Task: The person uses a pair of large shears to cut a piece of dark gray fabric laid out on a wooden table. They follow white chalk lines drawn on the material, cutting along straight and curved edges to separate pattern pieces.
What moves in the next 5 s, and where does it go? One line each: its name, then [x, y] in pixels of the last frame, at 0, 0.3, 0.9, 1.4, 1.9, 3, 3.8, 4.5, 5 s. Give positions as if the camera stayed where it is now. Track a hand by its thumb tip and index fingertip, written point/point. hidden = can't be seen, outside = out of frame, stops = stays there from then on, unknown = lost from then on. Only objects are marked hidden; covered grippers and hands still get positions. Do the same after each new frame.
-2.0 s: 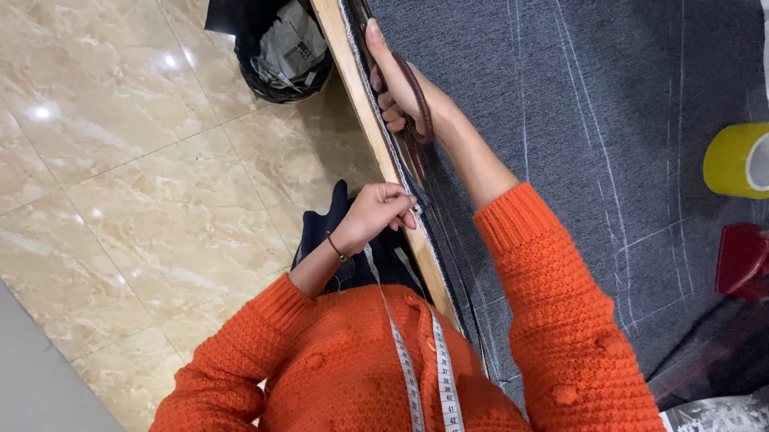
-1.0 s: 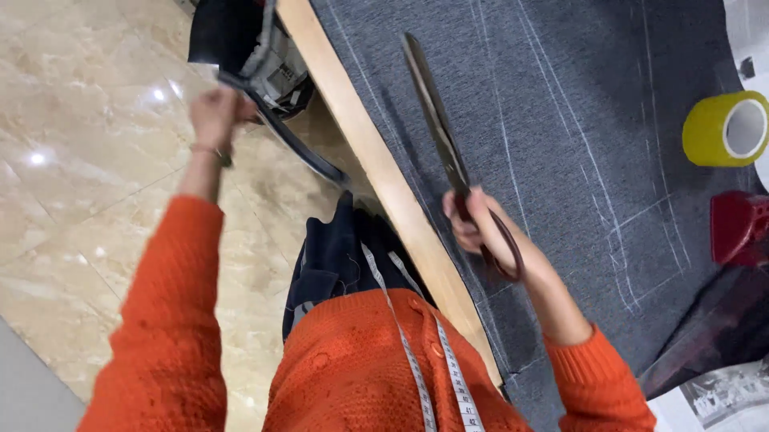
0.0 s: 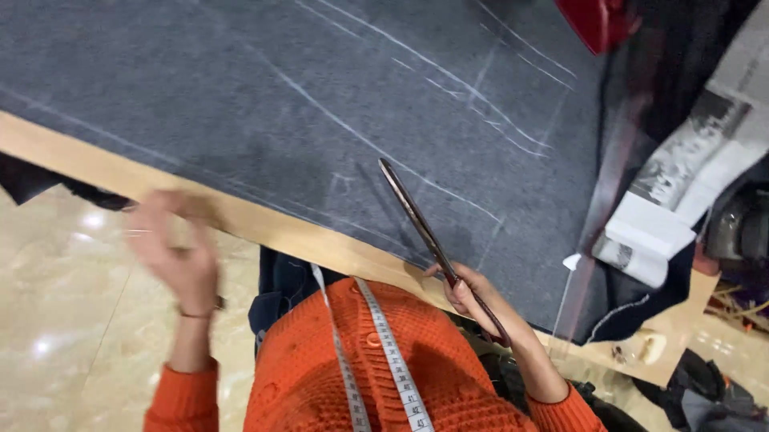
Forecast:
large tailor's shears: [443, 260] [497, 278] [578, 301] [579, 281] [575, 271] [561, 251] [543, 238] [535, 226] [519, 219]
left hand: [184, 215]/[180, 198] [435, 270]/[438, 257] [480, 254]/[485, 240] [489, 253]/[487, 249] [477, 246]/[481, 235] [485, 251]/[487, 249] stops
right hand: [453, 281]/[424, 275] [517, 296]/[479, 286] [614, 320]/[548, 294] [610, 287]/[545, 279] [601, 280]/[546, 272] [580, 257]/[543, 260] [551, 254]/[539, 240] [538, 242]/[532, 236] [523, 223]/[533, 240]

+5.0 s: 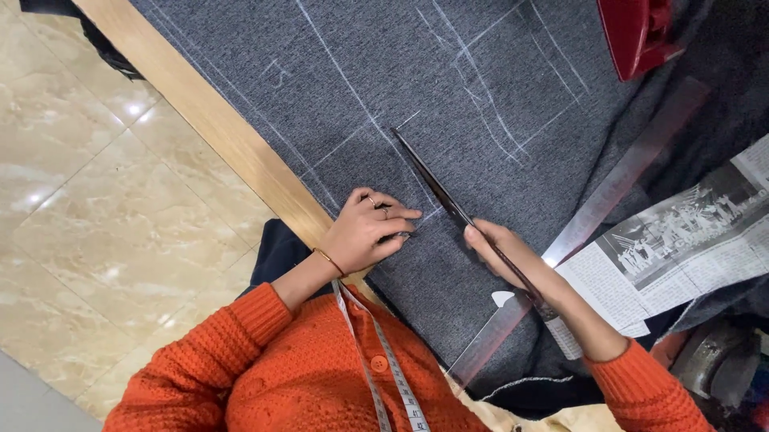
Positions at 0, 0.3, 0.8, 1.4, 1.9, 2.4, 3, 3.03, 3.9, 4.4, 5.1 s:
large tailor's shears: [464, 220] [444, 198] [434, 185] [415, 165] [398, 147] [377, 121] [369, 105] [366, 103] [338, 57] [325, 34] outside
left hand: [404, 231]/[409, 233] [404, 232]/[409, 232] [404, 234]/[409, 231] [407, 242]/[407, 235] [408, 255]/[407, 241] [402, 256]/[404, 245] [317, 115]/[311, 50] [317, 116]/[312, 50] [318, 123]/[313, 52] [317, 131]/[317, 56] [314, 127]/[314, 50]
right hand: [465, 224]/[470, 251] [441, 203]/[451, 229] [433, 192]/[440, 219] [418, 171]/[422, 202] [398, 151]/[404, 184] [378, 121]/[387, 157] [363, 101]/[375, 140] [361, 97]/[373, 138] [331, 50]/[344, 101] [317, 27]/[328, 79] outside/[313, 41]

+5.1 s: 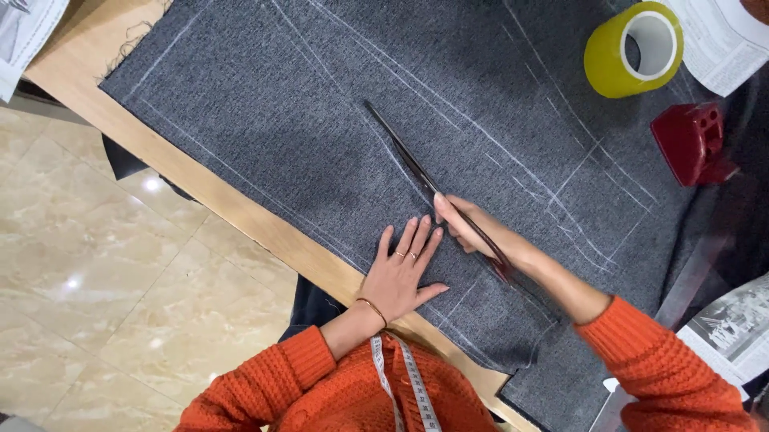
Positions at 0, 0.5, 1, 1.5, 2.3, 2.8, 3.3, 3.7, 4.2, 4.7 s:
large tailor's shears: [434, 192] [422, 175] [414, 164] [400, 147] [379, 111] [373, 102] [355, 79] [336, 56] [333, 54] [324, 38]
left hand: [448, 287]/[442, 231] [448, 288]/[442, 230] [448, 285]/[441, 229] [409, 215]/[368, 161] stops
right hand: [436, 193]/[440, 223] [423, 177]/[432, 208] [414, 166]/[427, 199] [400, 149]/[408, 184] [380, 110]/[394, 150] [370, 102]/[390, 141] [350, 76]/[373, 122] [330, 50]/[352, 102] [327, 50]/[356, 99] [319, 31]/[348, 81]

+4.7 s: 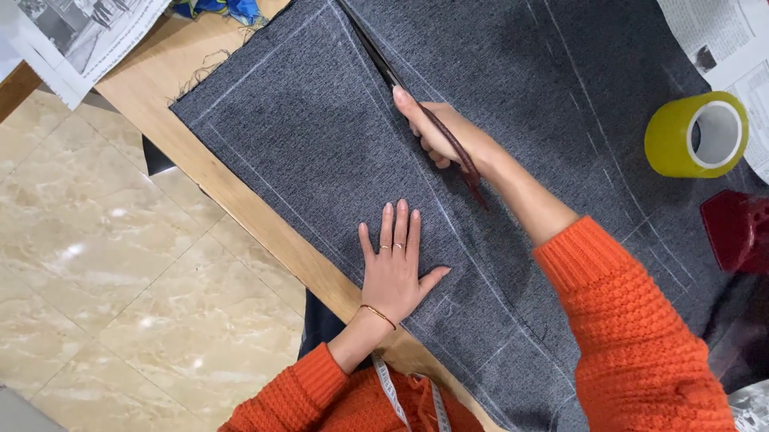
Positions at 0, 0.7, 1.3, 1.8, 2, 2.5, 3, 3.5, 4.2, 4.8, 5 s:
large tailor's shears: [398, 91] [384, 69] [495, 261] [507, 304] [513, 306] [429, 181] [395, 79] [388, 63] [407, 124] [478, 233] [514, 269]
gray fabric pattern piece: [354, 204] [354, 204] [354, 204] [354, 204] [354, 204] [354, 204] [354, 204] [354, 204] [354, 204] [365, 212] [416, 238]
left hand: [449, 269]/[417, 211] [450, 267]/[417, 211] [448, 263]/[415, 207] [445, 258]/[413, 204] [446, 256]/[413, 203] [363, 133]/[343, 79] [342, 117]/[332, 62] [341, 117]/[330, 59] [339, 117]/[330, 62] [346, 128]/[334, 72] [380, 184]/[366, 127]
right hand: [396, 87]/[412, 132] [376, 68]/[410, 109] [481, 280]/[501, 290] [502, 335]/[515, 337] [508, 334]/[518, 333] [417, 204]/[430, 187] [395, 74]/[396, 106] [385, 60]/[386, 89] [381, 146]/[409, 157] [470, 256]/[482, 257] [507, 301]/[523, 295]

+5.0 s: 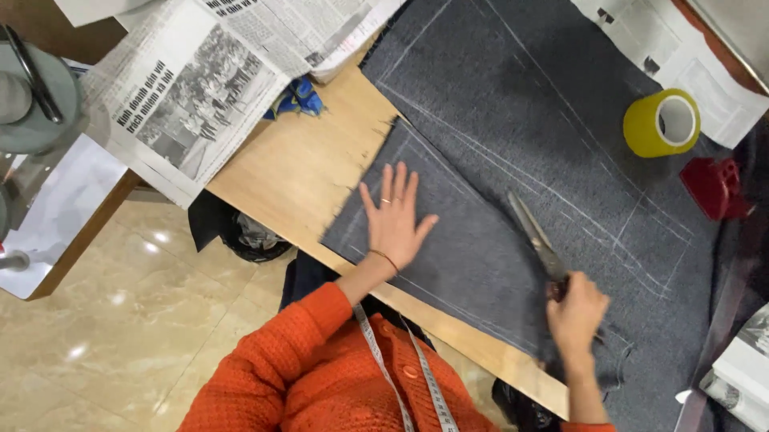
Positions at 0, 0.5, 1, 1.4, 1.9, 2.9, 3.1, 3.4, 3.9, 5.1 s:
large tailor's shears: [550, 262] [500, 332] [404, 376] [378, 405] [373, 352] [366, 346] [374, 329] [367, 326] [371, 323] [384, 292]
gray fabric pattern piece: [463, 254] [508, 268] [499, 267] stops
thin frayed fabric trimming: hidden hidden hidden hidden [385, 265] [380, 270] [379, 275] [379, 274] [383, 257] [388, 243]
left hand: [437, 217]/[416, 175] [442, 241]/[444, 196] [421, 243]/[435, 205] [424, 243]/[436, 204] [387, 266]/[381, 270] [380, 272]/[377, 278] [382, 276]/[379, 281] [379, 277]/[378, 278] [381, 267]/[381, 264] [390, 245]/[388, 244]
right hand: [552, 290]/[565, 281] [497, 349]/[495, 331] [403, 385]/[388, 407] outside/[379, 413] [369, 371]/[356, 347] [361, 359]/[343, 374] [370, 341]/[347, 348] [366, 337]/[340, 340] [366, 331]/[350, 327] [384, 297]/[356, 310]

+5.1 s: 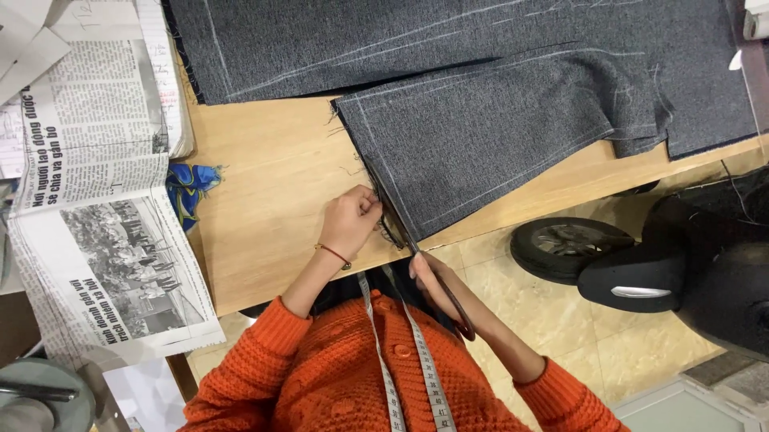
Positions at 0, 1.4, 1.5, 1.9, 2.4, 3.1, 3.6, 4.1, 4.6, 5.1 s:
large tailor's shears: [412, 245] [408, 237] [408, 237] [402, 219] [399, 216] [387, 197] [383, 190] [385, 191] [423, 227] [410, 202]
thin frayed fabric trimming: [377, 206] [358, 177] [357, 177] [357, 175] [355, 177] [355, 178] [357, 180] [358, 178] [313, 182] [325, 187]
left hand: [380, 207]/[378, 208] [370, 176]/[354, 160] [362, 171]/[357, 170] [360, 173]/[358, 174] [361, 176]/[358, 177] [361, 179]/[359, 179] [362, 182]/[361, 180] [363, 181]/[360, 179] [307, 188]/[307, 186] [322, 200]/[320, 199]
right hand: [415, 252]/[407, 275] [415, 240]/[401, 269] [414, 239]/[400, 267] [408, 228]/[400, 246] [399, 223]/[402, 250] [387, 197]/[389, 232] [386, 189]/[383, 224] [385, 191]/[386, 224] [433, 232]/[425, 265] [420, 194]/[406, 230]

